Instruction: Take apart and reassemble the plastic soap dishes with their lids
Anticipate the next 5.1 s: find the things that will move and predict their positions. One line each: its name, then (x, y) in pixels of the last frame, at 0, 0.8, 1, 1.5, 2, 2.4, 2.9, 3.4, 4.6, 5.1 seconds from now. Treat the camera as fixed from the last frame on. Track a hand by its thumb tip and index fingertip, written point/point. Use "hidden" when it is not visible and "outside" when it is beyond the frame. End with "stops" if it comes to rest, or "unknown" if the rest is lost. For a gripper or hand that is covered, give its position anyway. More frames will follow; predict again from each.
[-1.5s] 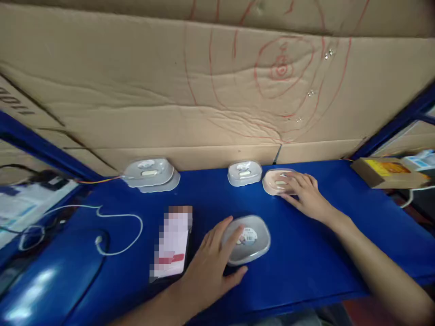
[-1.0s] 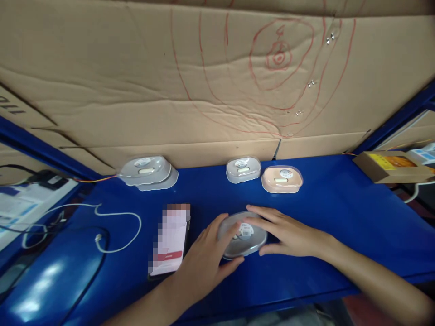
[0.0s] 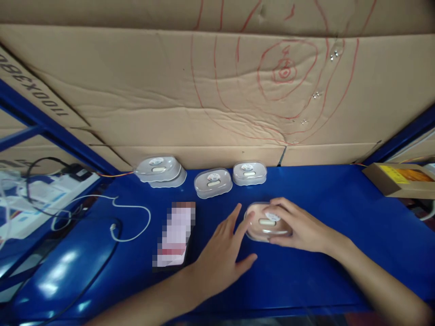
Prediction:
pink slotted soap dish tray: (268, 224) (262, 235) (262, 237) (269, 217) (282, 192) (285, 191) (285, 191) (277, 214) (255, 228) (266, 279)
clear lid of pink soap dish: (268, 218) (263, 227) (264, 227) (270, 206) (284, 186) (292, 179) (299, 177) (277, 195) (266, 198) (266, 198)
cream soap dish base: hidden (261, 249) (262, 253) (271, 252) (253, 236) (248, 233) (263, 255) (265, 256) (264, 281) (264, 290)
left hand: (250, 253)/(254, 213) (249, 257)/(243, 215) (250, 265)/(243, 213) (247, 262)/(247, 219) (248, 255)/(245, 257) (241, 250)/(250, 249) (255, 274)/(257, 274) (255, 275)/(259, 274) (257, 306)/(254, 278) (257, 295)/(272, 265)
right hand: (274, 240)/(262, 213) (272, 252)/(258, 219) (272, 251)/(260, 216) (277, 223)/(270, 201) (286, 203)/(283, 184) (294, 188)/(293, 174) (299, 183)/(300, 172) (282, 205)/(278, 190) (263, 254)/(250, 235) (276, 312)/(253, 276)

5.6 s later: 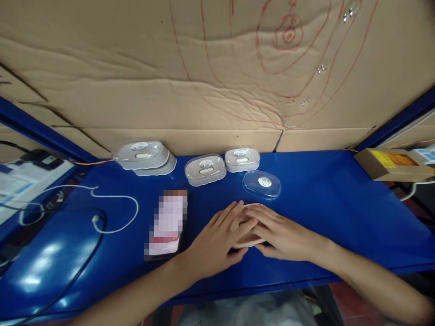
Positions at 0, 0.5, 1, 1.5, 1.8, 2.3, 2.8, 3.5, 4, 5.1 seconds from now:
pink slotted soap dish tray: (247, 231) (250, 222) (246, 219) (246, 218) (246, 218) (245, 217) (246, 217) (245, 214) (245, 214) (281, 165)
clear lid of pink soap dish: (262, 185) (261, 184) (250, 202) (246, 211) (247, 212) (245, 212) (246, 212) (245, 209) (246, 209) (282, 161)
clear lid of grey soap dish: (205, 165) (205, 165) (205, 165) (205, 165) (205, 165) (205, 165) (205, 165) (205, 165) (205, 165) (235, 194)
left hand: (242, 244)/(256, 220) (242, 242)/(251, 217) (236, 234)/(242, 205) (237, 236)/(242, 204) (238, 238)/(241, 200) (238, 237)/(241, 201) (242, 235)/(241, 200) (242, 233)/(243, 200) (242, 234)/(241, 201) (235, 213)/(234, 193)
right hand: (258, 244)/(241, 227) (263, 205)/(257, 186) (267, 211)/(259, 196) (265, 226)/(253, 212) (265, 226)/(253, 213) (262, 227)/(249, 214) (260, 228)/(251, 221) (256, 230)/(246, 216) (256, 230)/(244, 215) (263, 249)/(252, 198)

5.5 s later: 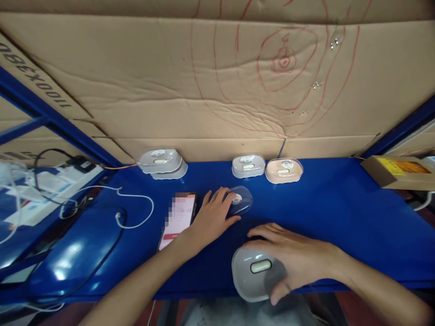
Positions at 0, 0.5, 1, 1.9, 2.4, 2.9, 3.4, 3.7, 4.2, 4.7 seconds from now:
grey slotted soap dish tray: (260, 270) (255, 232) (244, 213) (236, 204) (240, 210) (241, 209) (250, 219) (249, 224) (251, 227) (248, 226)
clear lid of grey soap dish: (236, 200) (220, 184) stops
cream soap dish base: (260, 266) (254, 231) (250, 240) (247, 240) (251, 248) (255, 247) (251, 235) (250, 238) (251, 229) (247, 226)
left hand: (235, 215)/(238, 198) (253, 251)/(254, 209) (245, 224)/(243, 207) (232, 207)/(230, 194) (240, 214)/(236, 193) (254, 274)/(267, 243) (245, 241)/(258, 217) (247, 245)/(255, 217) (244, 252)/(250, 212) (244, 251)/(249, 212)
right hand: (274, 303)/(244, 251) (261, 252)/(249, 216) (259, 244)/(247, 217) (258, 267)/(252, 258) (259, 242)/(247, 222) (262, 220)/(253, 215) (266, 232)/(258, 230) (261, 241)/(258, 236) (265, 242)/(264, 240) (265, 240)/(261, 239)

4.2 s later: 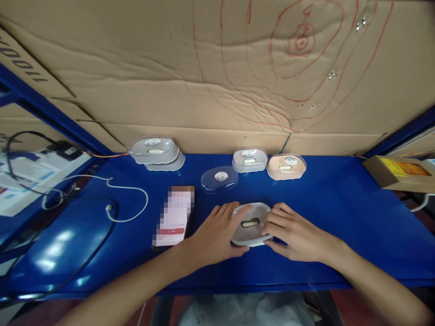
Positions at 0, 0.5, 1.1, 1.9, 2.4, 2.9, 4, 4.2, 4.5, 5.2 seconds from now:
grey slotted soap dish tray: (251, 224) (247, 222) (244, 222) (244, 236) (252, 226) (249, 218) (256, 215) (259, 213) stops
clear lid of grey soap dish: (220, 178) (220, 178) (224, 186) (231, 201) (229, 195) (241, 197) (257, 208) stops
cream soap dish base: (251, 225) (247, 222) (244, 221) (245, 234) (253, 225) (250, 217) hidden hidden hidden hidden
left hand: (243, 249)/(251, 209) (243, 248)/(250, 209) (229, 202)/(231, 187) (236, 211)/(235, 193) (231, 206)/(230, 187) (238, 218)/(240, 192) (244, 235)/(249, 198) (245, 230)/(250, 198) (247, 234)/(250, 200) (244, 231)/(250, 201)
right hand: (266, 240)/(264, 238) (265, 238)/(261, 237) (262, 238)/(256, 235) (264, 249)/(258, 246) (268, 244)/(267, 243) (265, 237)/(271, 229) (270, 226)/(264, 204) (274, 223)/(268, 202) (273, 227)/(274, 210) (272, 226)/(261, 204)

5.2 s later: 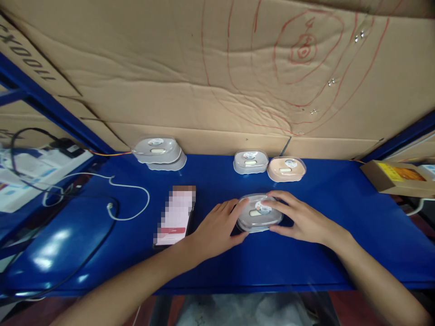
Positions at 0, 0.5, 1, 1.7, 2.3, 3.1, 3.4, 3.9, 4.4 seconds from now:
grey slotted soap dish tray: (259, 214) (257, 214) (252, 208) (251, 208) (248, 208) (243, 205) (243, 204) (227, 190) (220, 175)
clear lid of grey soap dish: (260, 208) (258, 209) (253, 204) (251, 204) (248, 204) (243, 200) (243, 199) (228, 185) (220, 171)
left hand: (245, 232)/(251, 202) (240, 232)/(248, 203) (246, 225)/(243, 192) (243, 221)/(243, 193) (236, 221)/(242, 201) (240, 216)/(240, 199) (238, 215)/(241, 198) (230, 208)/(238, 199) (234, 212)/(239, 194)
right hand: (272, 227)/(262, 205) (269, 229)/(259, 206) (264, 224)/(255, 200) (262, 222)/(252, 201) (263, 223)/(255, 208) (264, 220)/(255, 197) (263, 218)/(255, 197) (261, 223)/(252, 200) (262, 213)/(253, 192)

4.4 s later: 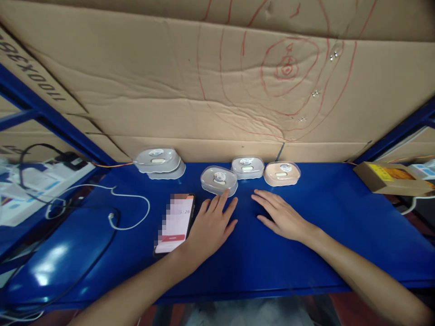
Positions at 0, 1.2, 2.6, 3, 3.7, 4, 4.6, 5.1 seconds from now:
light grey slotted soap dish tray: (247, 168) (257, 228) (257, 232) (257, 231) (262, 209) (261, 207) (259, 211) (259, 211)
clear lid of light grey soap dish: (247, 164) (257, 221) (259, 198) (259, 198) (259, 198) (259, 198) (263, 184) (262, 184)
cream soap dish base: hidden hidden (258, 246) (258, 247) (262, 234) (257, 250) (257, 254) (257, 254)
left hand: (233, 217)/(237, 199) (247, 246)/(252, 206) (250, 255)/(254, 213) (249, 257)/(254, 214) (243, 246)/(252, 232) (250, 273)/(242, 269) (254, 288)/(263, 254) (249, 288)/(263, 246)
right hand: (261, 217)/(251, 198) (265, 246)/(254, 218) (263, 252)/(252, 230) (264, 249)/(252, 231) (268, 223)/(260, 212) (265, 223)/(259, 210) (276, 199)/(266, 190) (272, 206)/(263, 192)

